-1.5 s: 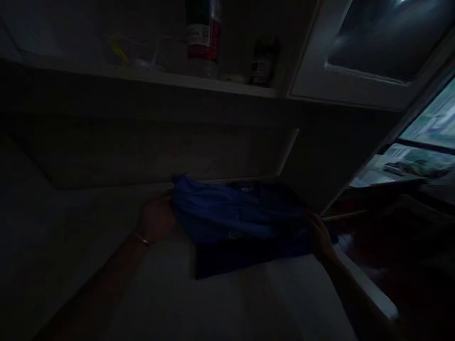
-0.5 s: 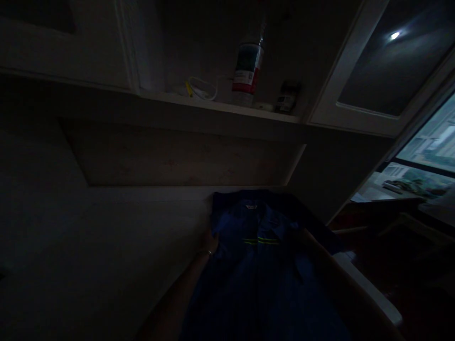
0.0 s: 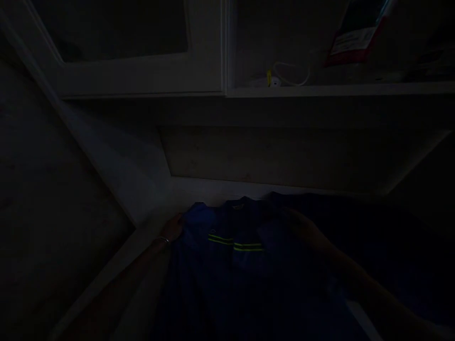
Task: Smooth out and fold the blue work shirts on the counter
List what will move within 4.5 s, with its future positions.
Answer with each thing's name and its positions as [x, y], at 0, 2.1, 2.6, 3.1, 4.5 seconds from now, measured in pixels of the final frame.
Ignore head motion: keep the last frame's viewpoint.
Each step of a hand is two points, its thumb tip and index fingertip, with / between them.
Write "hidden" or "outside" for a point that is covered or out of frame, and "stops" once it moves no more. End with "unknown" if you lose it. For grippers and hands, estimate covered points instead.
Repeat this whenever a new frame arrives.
lighter blue work shirt with thin yellow stripes: [238, 282] [199, 240] stops
navy work shirt with wide reflective band: [377, 242] [356, 253] [386, 254] [401, 277] [411, 323]
left hand: [178, 213]/[180, 212] [284, 206]/[278, 197] [307, 200]/[306, 196] [341, 292]/[353, 274] outside
right hand: [286, 220]/[282, 210] [373, 237]/[368, 237] [444, 254]/[431, 252] outside outside

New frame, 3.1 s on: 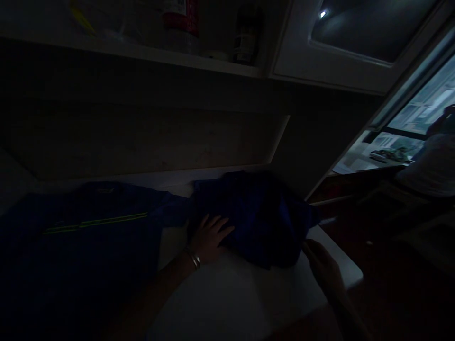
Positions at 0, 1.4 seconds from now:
navy work shirt with wide reflective band: [252, 220] [248, 249]
left hand: [227, 246]/[234, 229] [233, 314]/[239, 293]
right hand: [301, 245]/[300, 241] [292, 270]/[286, 260]

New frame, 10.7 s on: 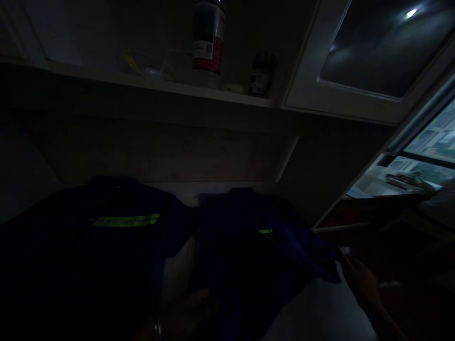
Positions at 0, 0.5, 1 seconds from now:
blue work shirt with reflective band and chest logo: [252, 260] [247, 268] [265, 283]
left hand: [220, 305]/[216, 311] [226, 326]/[220, 330] outside/[244, 340]
right hand: [338, 250]/[330, 249] [310, 277]/[301, 267] [367, 309]/[354, 293]

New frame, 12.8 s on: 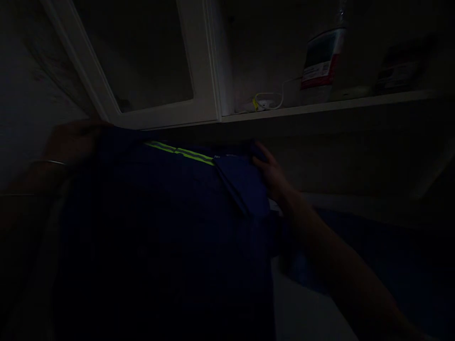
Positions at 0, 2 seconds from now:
navy work shirt with thin green stripes: [171, 237] [204, 263]
left hand: [115, 140]/[124, 137] [194, 240]/[198, 240]

